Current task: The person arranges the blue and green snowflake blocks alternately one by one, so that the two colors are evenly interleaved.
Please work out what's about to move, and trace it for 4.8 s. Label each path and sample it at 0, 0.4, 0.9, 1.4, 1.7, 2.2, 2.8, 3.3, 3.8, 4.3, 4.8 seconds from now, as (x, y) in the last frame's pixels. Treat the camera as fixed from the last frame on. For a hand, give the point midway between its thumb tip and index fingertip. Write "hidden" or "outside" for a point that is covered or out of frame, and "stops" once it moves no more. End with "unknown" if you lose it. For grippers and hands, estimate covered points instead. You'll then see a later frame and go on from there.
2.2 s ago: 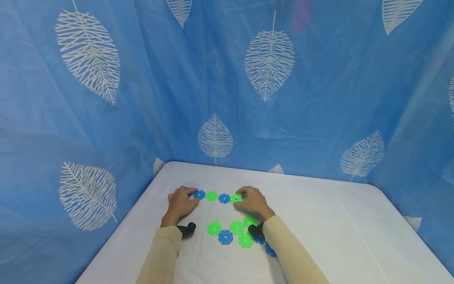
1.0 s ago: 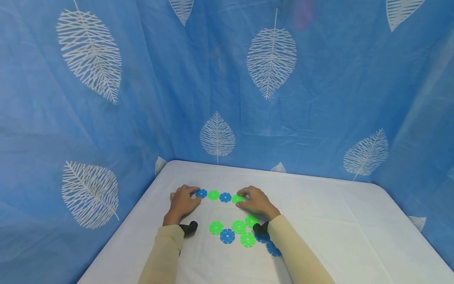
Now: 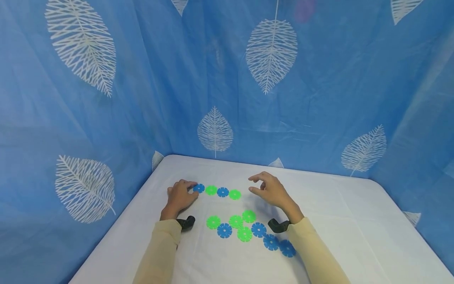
right hand: (251, 186) (260, 190) (276, 197) (282, 214) (283, 229) (286, 244) (288, 250) stops

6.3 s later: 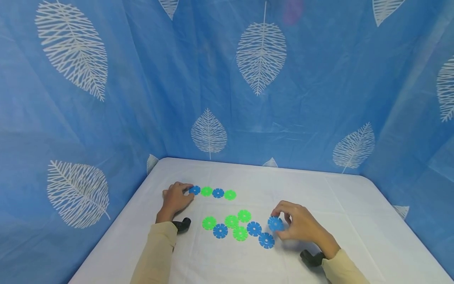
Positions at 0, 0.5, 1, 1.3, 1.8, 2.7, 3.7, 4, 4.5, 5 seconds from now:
blue snowflake block: (276, 224) (263, 205) (250, 193) (246, 192) (244, 192) (242, 195) stops
right hand: (276, 227) (264, 207) (251, 195) (246, 194) (243, 195) (242, 197) (242, 197) (242, 196) (246, 191) (252, 188)

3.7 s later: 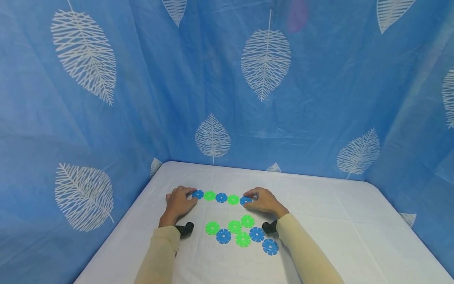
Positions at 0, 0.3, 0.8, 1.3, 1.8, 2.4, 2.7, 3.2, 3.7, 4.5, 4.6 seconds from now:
right hand: (246, 202) (246, 201) (250, 196) (256, 192) (257, 196) (252, 210) (250, 215) (248, 221) stops

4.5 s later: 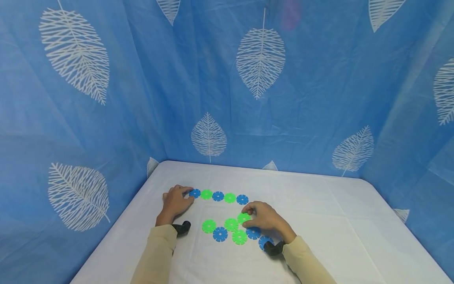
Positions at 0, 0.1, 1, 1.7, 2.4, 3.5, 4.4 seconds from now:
green snowflake block: (244, 219) (244, 219) (244, 219) (245, 214) (250, 203) (255, 202) (255, 202)
right hand: (244, 221) (244, 222) (243, 222) (246, 217) (251, 205) (256, 204) (255, 204)

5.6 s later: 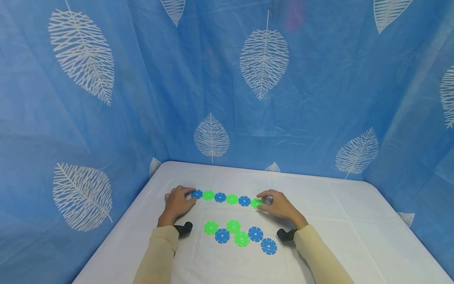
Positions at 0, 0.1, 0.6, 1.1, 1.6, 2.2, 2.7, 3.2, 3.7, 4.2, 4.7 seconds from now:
right hand: (259, 204) (260, 203) (267, 201) (273, 213) (272, 231) (269, 245) (269, 248) stops

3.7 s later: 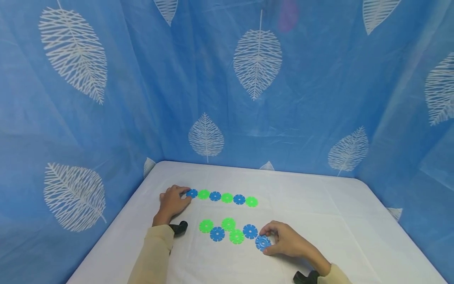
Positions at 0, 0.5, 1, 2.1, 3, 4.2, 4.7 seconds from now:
blue snowflake block: (263, 243) (263, 244) (265, 246) (263, 203) (264, 195) (265, 203) (265, 203)
right hand: (264, 245) (263, 247) (264, 248) (263, 206) (265, 196) (266, 204) (266, 205)

